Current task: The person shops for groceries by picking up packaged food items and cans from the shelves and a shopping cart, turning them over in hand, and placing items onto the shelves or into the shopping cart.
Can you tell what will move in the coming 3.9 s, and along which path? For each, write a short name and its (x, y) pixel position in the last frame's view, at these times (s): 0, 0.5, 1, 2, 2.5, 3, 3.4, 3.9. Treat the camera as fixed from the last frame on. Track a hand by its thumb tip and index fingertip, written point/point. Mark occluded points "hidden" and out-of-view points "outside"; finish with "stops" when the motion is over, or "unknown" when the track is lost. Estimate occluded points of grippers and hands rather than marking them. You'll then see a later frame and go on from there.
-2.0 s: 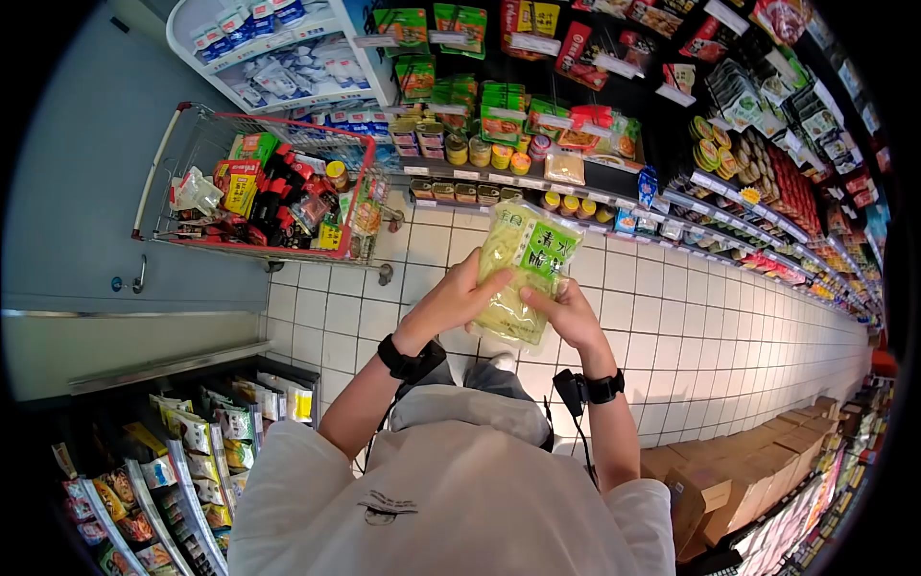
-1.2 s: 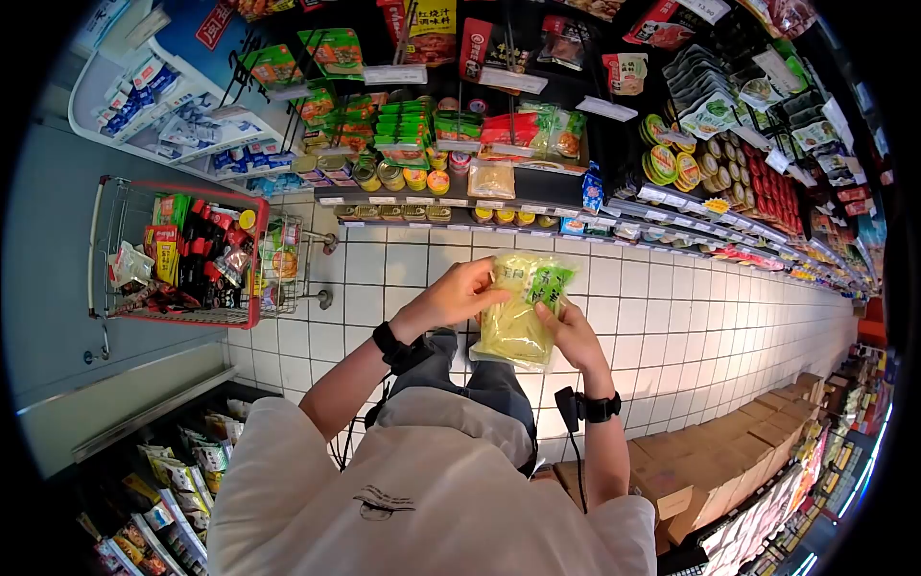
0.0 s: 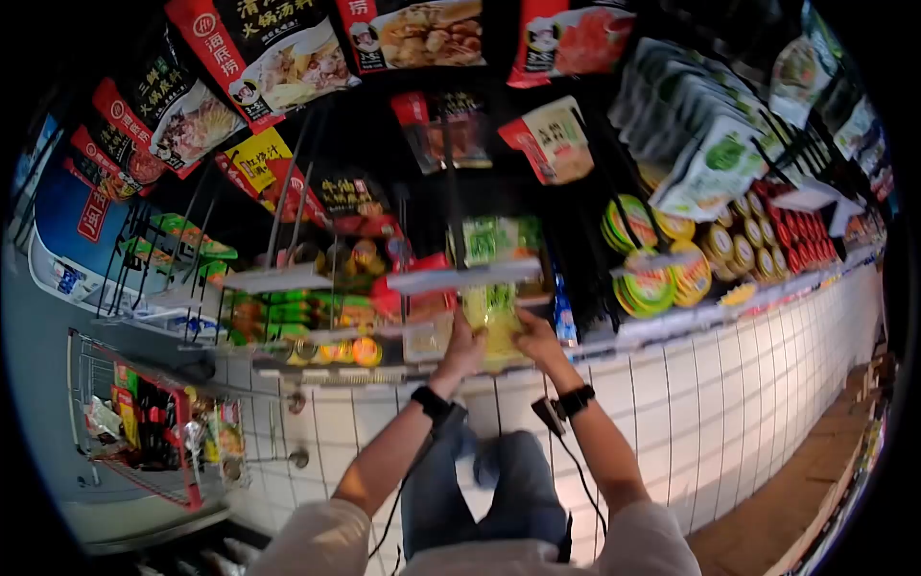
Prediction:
clear bag of pale green pickled vegetables: (492, 314) (474, 276) (468, 271) (467, 276) (461, 299) hidden hidden hidden
left hand: (482, 327)/(467, 297) (477, 298)/(468, 283) (479, 291)/(460, 271) (476, 301)/(471, 297) (471, 357)/(471, 354) (455, 381)/(456, 377) (459, 460)/(457, 467) outside
right hand: (510, 336)/(507, 310) (493, 292)/(495, 275) (484, 278)/(482, 263) (484, 296)/(484, 285) (472, 315)/(474, 316) (449, 360)/(461, 367) (446, 454)/(463, 460) (429, 557)/(441, 558)

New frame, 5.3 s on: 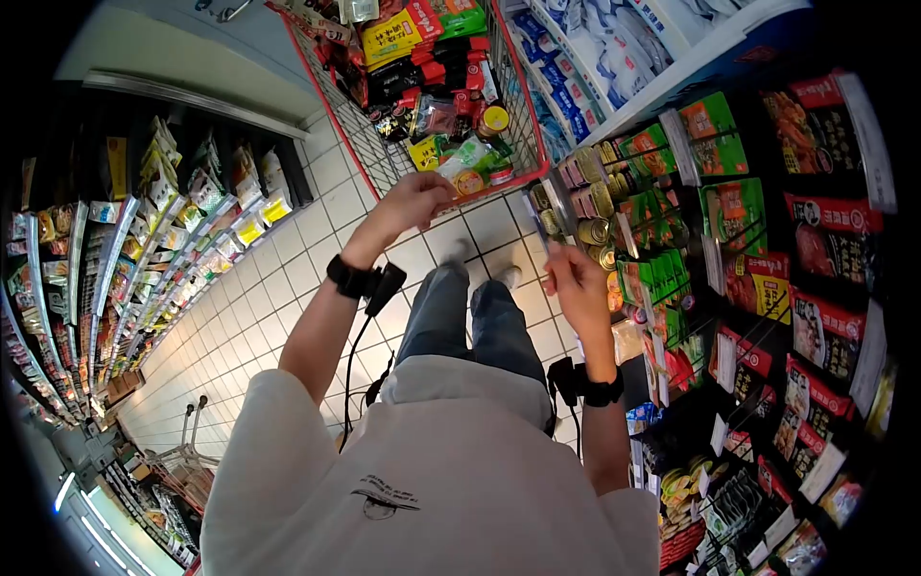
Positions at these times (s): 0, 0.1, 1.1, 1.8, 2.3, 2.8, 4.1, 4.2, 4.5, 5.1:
yellow can with orange top: (468, 183) (468, 183) hidden (481, 105) (560, 44) (678, 138) (339, 124) (339, 121) (347, 123) (412, 143)
left hand: (450, 194)/(452, 197) (458, 159)/(459, 166) (461, 161)/(480, 153) (473, 111)/(496, 81) (578, 38)/outside (643, 4)/(719, 111) (272, 43)/(326, 59) (273, 48)/(332, 65) (286, 46)/(344, 64) (290, 179)/(384, 53)
right hand: (551, 251)/(545, 264) (522, 215)/(519, 225) (506, 133)/(480, 145) (503, 97)/(498, 115) (607, 47)/(597, 50) (665, 217)/(807, 132) (261, 143)/(317, 34) (258, 140)/(312, 32) (265, 132)/(312, 35) (309, 179)/(398, 69)

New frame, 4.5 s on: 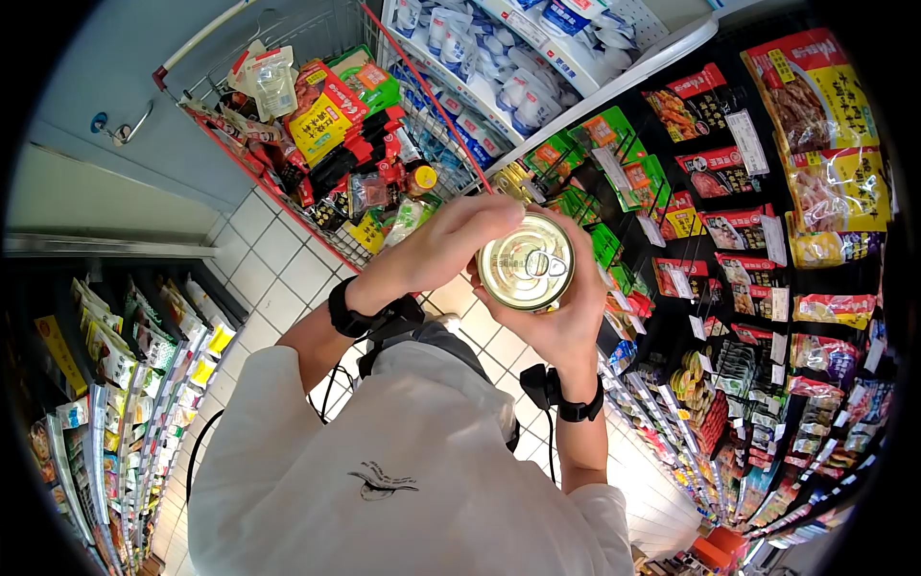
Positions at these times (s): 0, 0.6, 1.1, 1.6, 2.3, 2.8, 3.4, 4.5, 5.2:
yellow can with orange top: (524, 261) (559, 260) (600, 339) (541, 350) hidden hidden hidden (382, 226) (382, 226)
left hand: (510, 215)/(529, 220) (590, 316)/(593, 225) (646, 408)/(674, 353) (610, 409)/(619, 371) (432, 227)/(413, 199) (416, 231)/(422, 209) (469, 187)/(464, 181) (547, 288)/(554, 276) (547, 294)/(561, 288)
right hand: (487, 288)/(545, 210) (555, 311)/(621, 243) (629, 400)/(666, 346) (618, 418)/(628, 383) (563, 277)/(564, 267) (568, 249)/(568, 246) (604, 322)/(602, 315) (553, 282)/(566, 273) (559, 290)/(567, 287)

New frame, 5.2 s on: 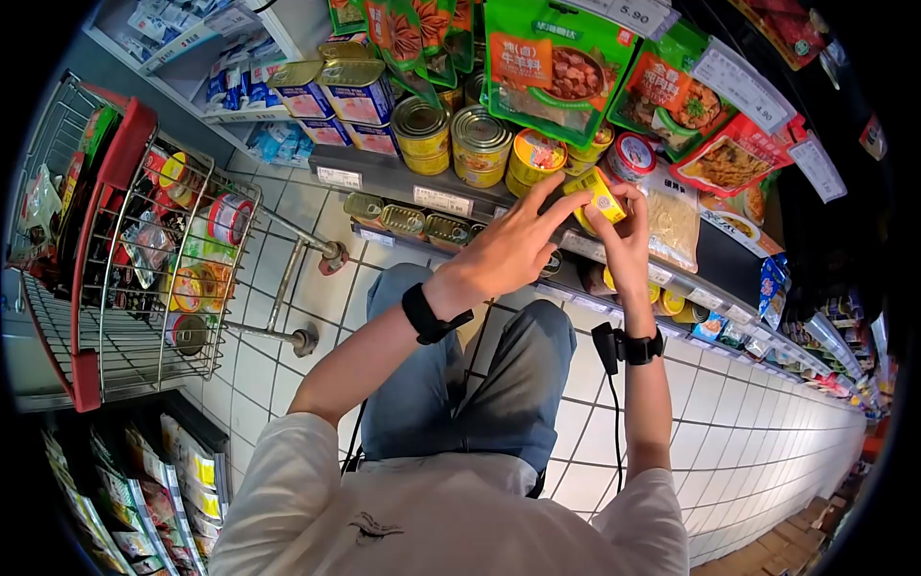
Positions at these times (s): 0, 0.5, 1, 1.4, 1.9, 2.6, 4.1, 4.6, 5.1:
yellow can with orange top: (594, 199) (558, 265) (570, 262) (555, 277) (568, 280) (575, 273) (584, 223) (577, 193) (579, 186)
left hand: (552, 243)/(583, 194) (560, 273)/(555, 227) (564, 268)/(564, 238) (579, 288)/(576, 230) (568, 272)/(570, 240) (571, 313)/(575, 236) (585, 253)/(574, 203) (555, 185)/(545, 130) (556, 173)/(536, 128)
right hand: (589, 210)/(610, 188) (559, 306)/(571, 238) (588, 281)/(597, 224) (563, 311)/(571, 250) (573, 321)/(598, 240) (564, 319)/(593, 235) (572, 245)/(608, 201) (562, 207)/(600, 176) (563, 200)/(598, 171)

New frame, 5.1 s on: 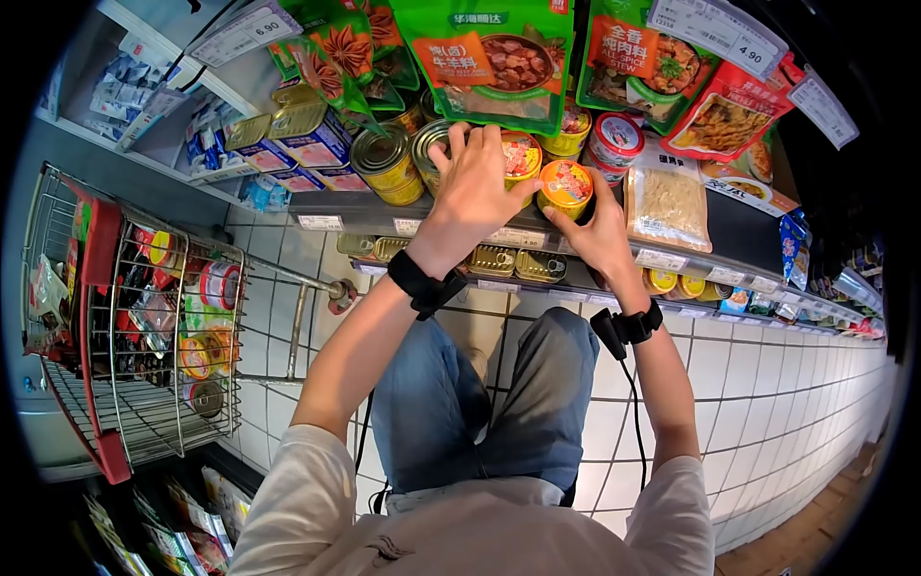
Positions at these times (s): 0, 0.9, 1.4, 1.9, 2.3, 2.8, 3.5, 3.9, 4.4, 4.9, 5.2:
yellow can with orange top: (517, 158) (532, 271) (567, 317) (575, 328) (565, 338) (559, 375) (585, 338) (583, 341) (588, 261) (578, 184) (572, 174)
left hand: (533, 184)/(499, 138) (537, 305)/(526, 220) (552, 387)/(545, 276) (560, 365)/(555, 289) (559, 374)/(568, 300) (548, 404)/(586, 333) (576, 378)/(592, 295) (564, 371)/(590, 290) (568, 293)/(575, 220) (552, 214)/(552, 159) (552, 205)/(545, 155)
right hand: (549, 211)/(584, 169) (546, 316)/(565, 230) (543, 357)/(585, 263) (601, 332)/(578, 265) (610, 333)/(571, 270) (572, 351)/(544, 312) (598, 334)/(582, 282) (608, 352)/(594, 278) (565, 281)/(613, 213) (559, 210)/(599, 156) (558, 199)/(598, 150)

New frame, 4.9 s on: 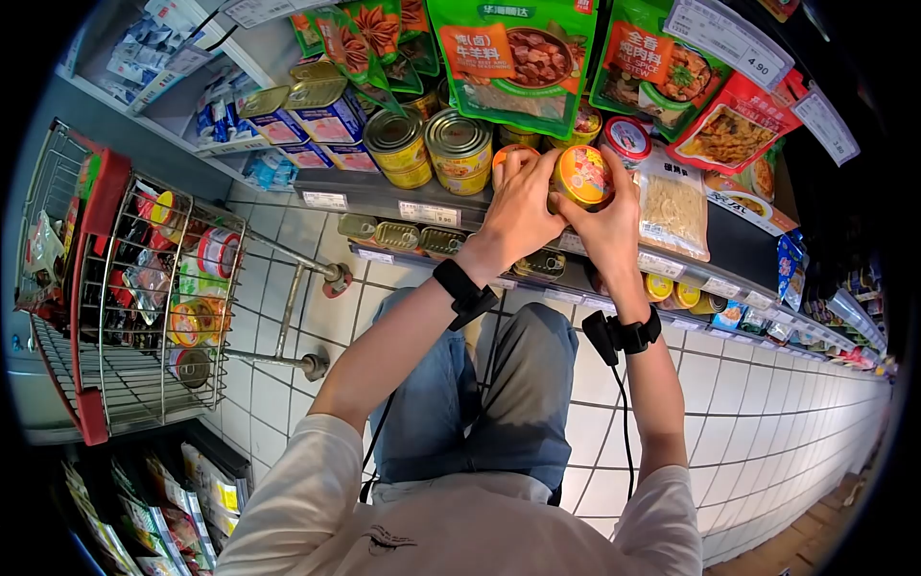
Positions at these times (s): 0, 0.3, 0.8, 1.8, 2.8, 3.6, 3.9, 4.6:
yellow can with orange top: (581, 176) (576, 167) (563, 161) (563, 161) hidden hidden hidden hidden
green and white food pouch with dish picture: (206, 298) (206, 298) (206, 298) (206, 298) (206, 298) (202, 287) (231, 299) (198, 286)
left hand: (555, 204)/(558, 151) (555, 196)/(552, 147) (528, 230)/(520, 178) unknown
right hand: (562, 200)/(603, 152) (562, 190)/(602, 147) (556, 196)/(570, 175) unknown

